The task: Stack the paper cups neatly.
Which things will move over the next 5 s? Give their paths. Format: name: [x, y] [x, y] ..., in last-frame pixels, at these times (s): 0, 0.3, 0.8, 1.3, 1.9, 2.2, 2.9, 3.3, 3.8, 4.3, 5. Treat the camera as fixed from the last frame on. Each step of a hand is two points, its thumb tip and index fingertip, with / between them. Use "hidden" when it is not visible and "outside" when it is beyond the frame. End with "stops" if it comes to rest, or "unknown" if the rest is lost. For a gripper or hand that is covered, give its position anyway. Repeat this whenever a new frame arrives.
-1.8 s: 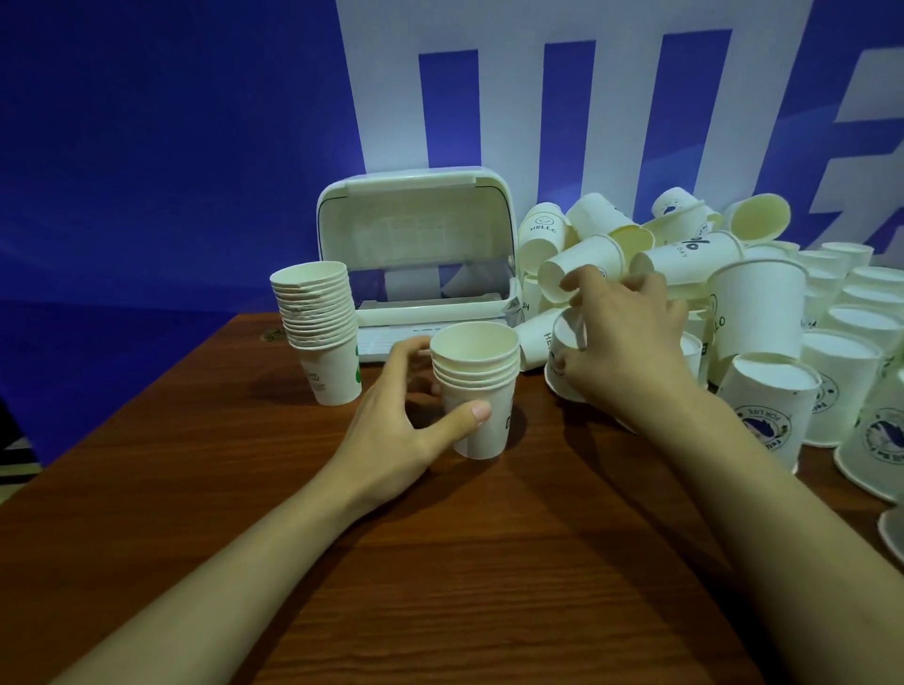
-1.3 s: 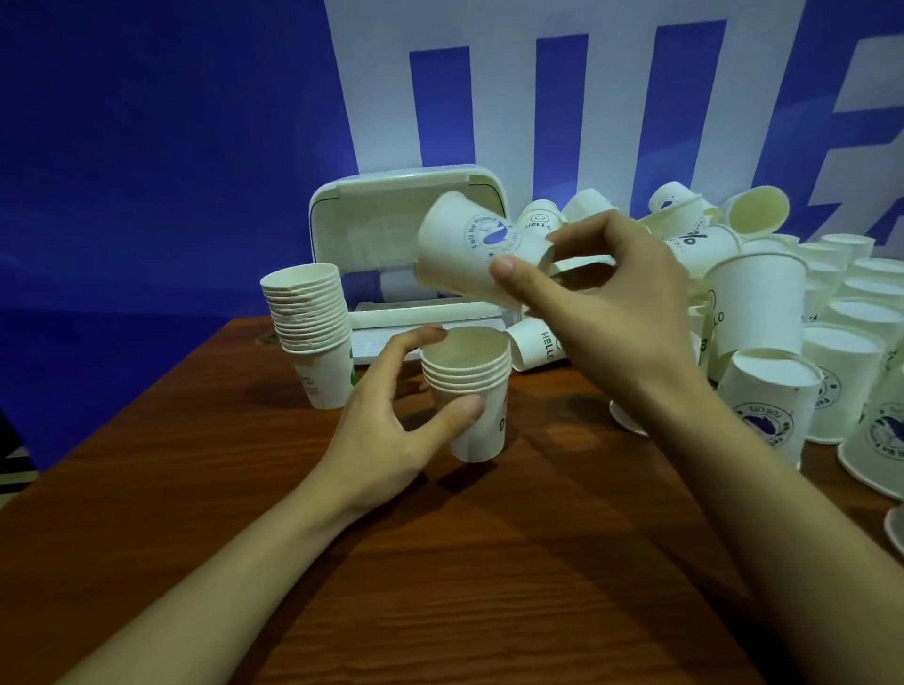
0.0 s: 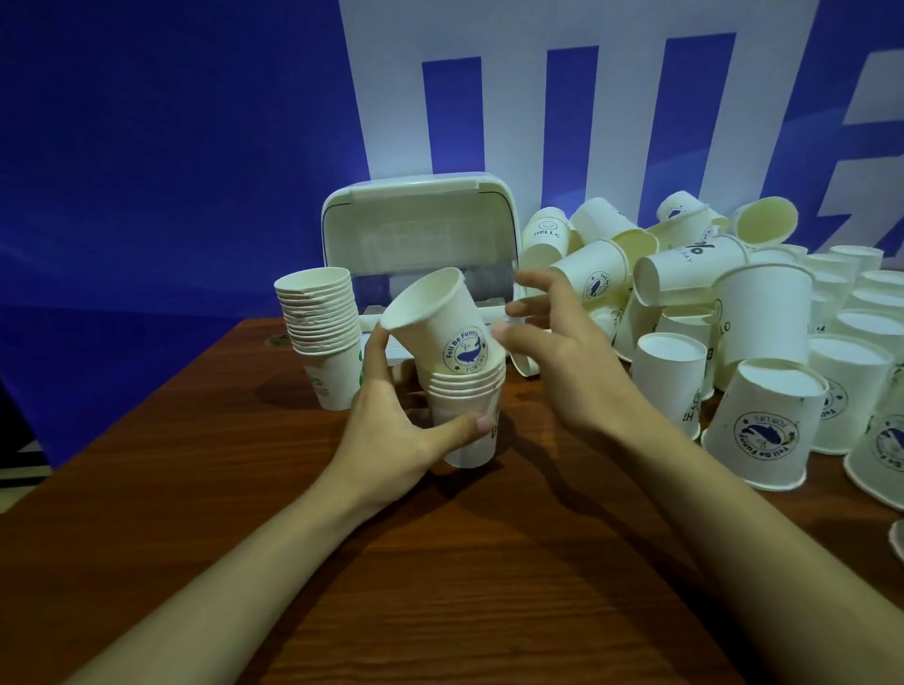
paper cup with whale logo: [444, 325] [460, 346] hidden hidden hidden hidden hidden hidden hidden hidden hidden
paper cup with cartoon drawing: [667, 381] [667, 381] [646, 423] [551, 321] [502, 303] [493, 285] [452, 336] [458, 339] [462, 342] [461, 346] [454, 351]
paper cup with HELLO smiley: [525, 353] [525, 353] [525, 353] [525, 353] [525, 353] [525, 353] [525, 353] [552, 363] [563, 361] [573, 337] [461, 280]
left hand: [497, 428]/[414, 328] [500, 424]/[396, 306] [495, 427]/[411, 305] [492, 421]/[446, 325] [495, 422]/[446, 326] [494, 424]/[450, 334] [495, 428]/[422, 315] [498, 430]/[431, 320] [498, 429]/[439, 324] [497, 430]/[442, 331] [503, 432]/[458, 339]
right hand: [496, 333]/[508, 274] [506, 295]/[495, 270] [604, 400]/[598, 333] [553, 260]/[580, 246] [486, 335]/[509, 281] [462, 326]/[507, 257] [545, 305]/[529, 314] [538, 329]/[577, 308] [554, 344]/[595, 367] [539, 373]/[610, 301] [523, 268]/[568, 220]

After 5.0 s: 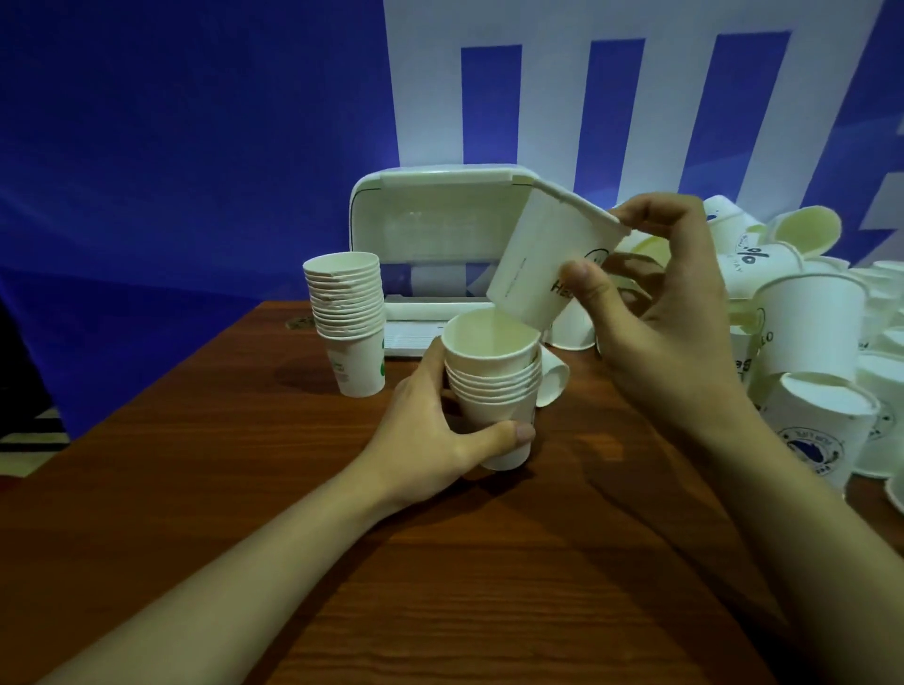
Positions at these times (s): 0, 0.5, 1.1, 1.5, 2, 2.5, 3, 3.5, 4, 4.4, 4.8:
stack of paper cups with Bear print: [493, 391] [501, 390] [436, 374] [463, 379] [488, 384] [493, 383] [522, 394] [526, 398] [528, 400] [514, 392] [534, 401]
paper cup with HELLO smiley: [555, 260] [517, 318] [446, 310] [482, 315] [511, 318] hidden hidden hidden hidden hidden hidden
paper cup with whale logo: [551, 376] [551, 376] [551, 376] [527, 392] [577, 234] [502, 319] [533, 328] [533, 331] [535, 332] [503, 323] [539, 337]
paper cup with whale logo: [816, 431] [816, 431] [816, 431] [816, 431] [816, 431] [816, 431] [809, 432] [763, 437] [684, 255] [628, 245] [724, 133]
left hand: [531, 430]/[487, 333] [534, 434]/[494, 338] [484, 398]/[440, 335] [498, 418]/[468, 346] [524, 427]/[496, 348] [525, 429]/[494, 351] [551, 452]/[533, 370] [551, 449]/[531, 376] [548, 450]/[531, 375] [538, 438]/[527, 385] [553, 452]/[538, 384]
right hand: [567, 262]/[620, 214] [518, 311]/[546, 246] [528, 360]/[529, 319] [509, 386]/[534, 376] [550, 281]/[587, 238] [522, 311]/[548, 262] [784, 436]/[808, 376] [702, 425]/[779, 376] [680, 254]/[724, 243] [645, 267]/[666, 261] [629, 321]/[652, 284]

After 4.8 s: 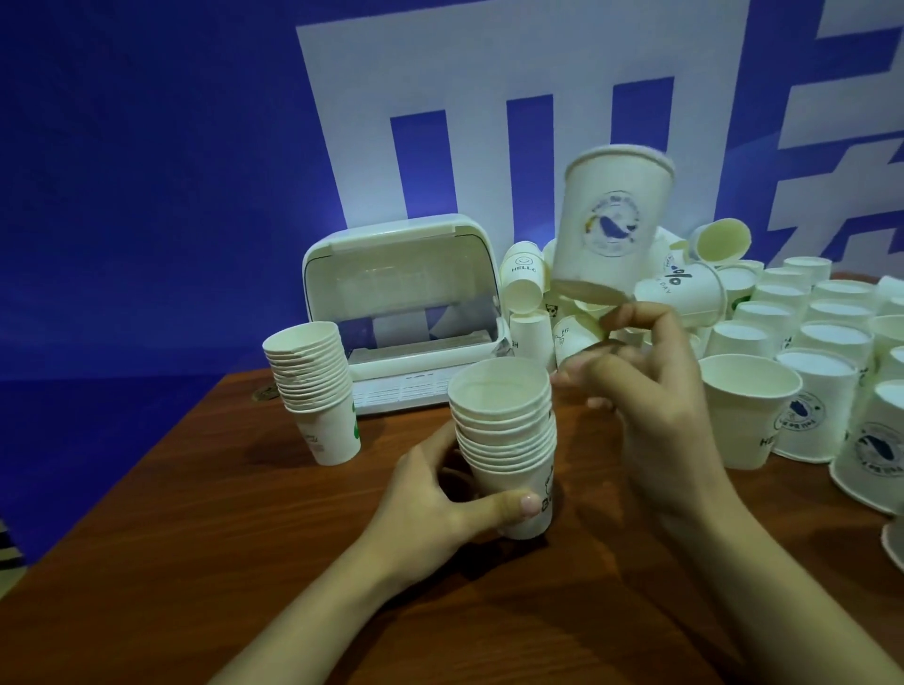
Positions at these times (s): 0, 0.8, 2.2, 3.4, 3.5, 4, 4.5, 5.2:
paper cup with whale logo: [612, 223] [542, 355] [506, 335] [513, 381] [513, 381] hidden hidden hidden
paper cup with HELLO smiley: [746, 408] [746, 408] [746, 408] [669, 348] [640, 299] [505, 324] [517, 370] [514, 372]
paper cup with percent sign: [682, 297] [682, 297] [682, 297] [682, 297] [682, 297] [682, 297] [682, 297] [638, 300]
left hand: [531, 495]/[508, 428] [534, 498]/[512, 434] [533, 497]/[518, 430] [542, 501]/[529, 436] [541, 504]/[528, 434] [542, 504]/[529, 443] [536, 503]/[526, 436] [539, 500]/[530, 436]
right hand: [574, 368]/[591, 326] [542, 387]/[569, 345] [528, 243]/[534, 261] [677, 338]/[669, 323] [666, 269]/[666, 252] [532, 286]/[524, 267] [634, 274]/[677, 253] [645, 312]/[690, 286]

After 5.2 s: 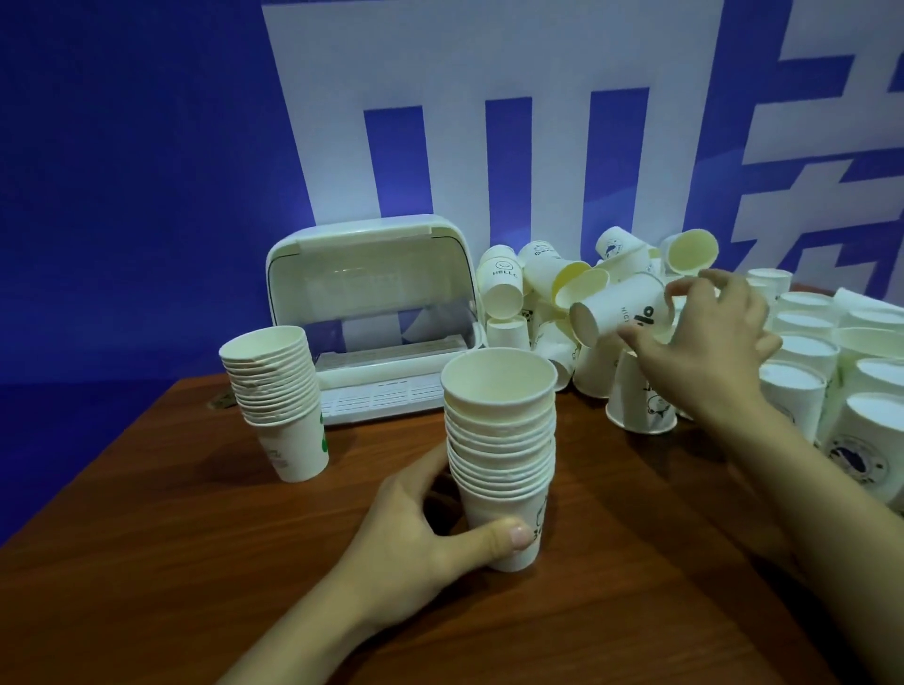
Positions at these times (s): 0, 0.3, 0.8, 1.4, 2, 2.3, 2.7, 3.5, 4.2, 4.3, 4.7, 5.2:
stack of paper cups with Bear print: [501, 459] [502, 460] [497, 457] [466, 433] [466, 435] [483, 440] [487, 451] [441, 435] [468, 443] [468, 438] stops
paper cup with HELLO smiley: [499, 384] [499, 384] [492, 382] [460, 366] [458, 367] [477, 370] hidden hidden hidden hidden hidden hidden
paper cup with percent sign: [621, 309] [589, 321] [414, 422] [414, 422] [414, 422] [414, 422] [414, 422] [446, 366] [474, 316] [458, 347] [458, 356] [460, 357]
paper cup with Bear print: [641, 393] [641, 393] [641, 393] [613, 404] [532, 275] [537, 264] [474, 332] [437, 362] hidden hidden hidden hidden
paper cup with HELLO smiley: hidden hidden [636, 354] [636, 354] [636, 354] [636, 354] [636, 354] [636, 354] [636, 354] [636, 354] [606, 360] [599, 381]
left hand: [525, 523]/[514, 452] [525, 521]/[519, 454] [524, 517]/[512, 449] [496, 489]/[468, 429] [510, 493]/[477, 435] [512, 502]/[491, 440] [510, 507]/[495, 443] [465, 488]/[458, 458] [503, 495]/[480, 431] [499, 495]/[480, 435] stops
right hand: [626, 321]/[668, 296] [636, 321]/[653, 313] [497, 398]/[501, 343] [584, 390]/[633, 327] [524, 296]/[510, 283] [524, 305]/[523, 253] [503, 356]/[495, 348] [468, 420]/[473, 375] [485, 325]/[491, 278] [523, 298]/[502, 278] [592, 381]/[614, 312] [587, 391]/[605, 333]

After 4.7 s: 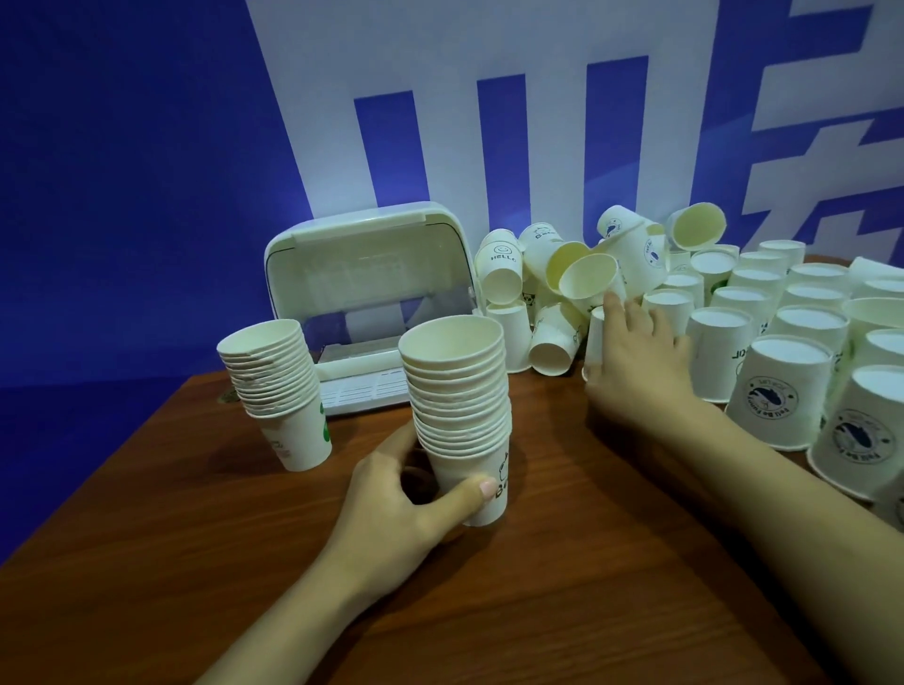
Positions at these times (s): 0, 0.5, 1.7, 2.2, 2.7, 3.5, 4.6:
stack of paper cups with Bear print: [459, 419] [459, 421] [467, 427] [460, 423] [462, 427] [349, 381] [348, 379]
paper cup with HELLO smiley: [602, 342] [595, 364] [415, 311] [438, 349] [446, 357] hidden hidden
left hand: [490, 481]/[477, 424] [491, 480]/[478, 421] [486, 480]/[470, 426] [490, 477]/[470, 420] [489, 473]/[464, 412] [294, 431]/[256, 414] [304, 429]/[242, 412]
right hand: [591, 364]/[612, 292] [586, 374]/[603, 314] [429, 339]/[470, 312] [468, 308]/[434, 318] [468, 336]/[440, 320] [354, 431]/[370, 377] [359, 427]/[386, 380]

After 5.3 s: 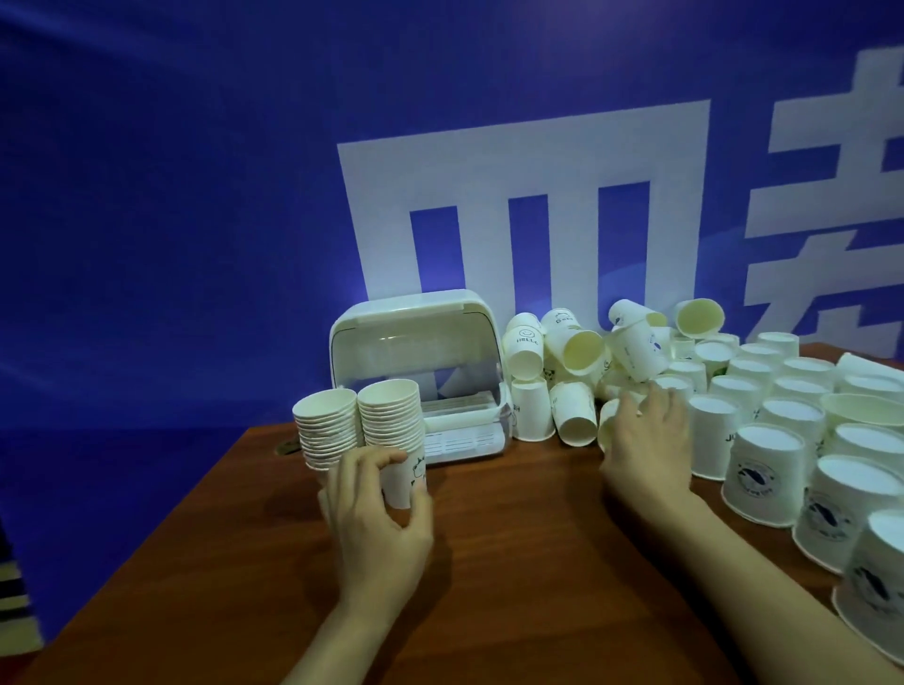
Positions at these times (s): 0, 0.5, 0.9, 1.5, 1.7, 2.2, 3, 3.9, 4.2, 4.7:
white paper cup with black print: [612, 425] [533, 453] [510, 470] [516, 477] [519, 477] [507, 487] [505, 479] [508, 473] [504, 473] [500, 475]
paper cup with Bear print: [573, 412] [573, 412] [588, 418] [611, 424] [605, 422] [497, 426] [503, 448] stops
white paper cup: [531, 410] [531, 410] [531, 410] [531, 410] [531, 410] [531, 410] [531, 410] [532, 411] [533, 412] [496, 380]
left hand: [421, 482]/[407, 456] [553, 541]/[499, 444] [542, 500]/[500, 454] [546, 504]/[508, 460] [548, 503]/[510, 456] [538, 495]/[498, 461] [540, 490]/[498, 458] [540, 492]/[502, 458] [541, 487]/[498, 452] [542, 487]/[499, 449]
right hand: [618, 449]/[632, 396] [558, 427]/[563, 435] [587, 423]/[601, 397] [605, 422]/[650, 433] [592, 430]/[617, 453] [498, 459]/[517, 420] [544, 420]/[555, 419] [533, 413]/[561, 391] [513, 411]/[544, 402] [496, 408]/[533, 370]

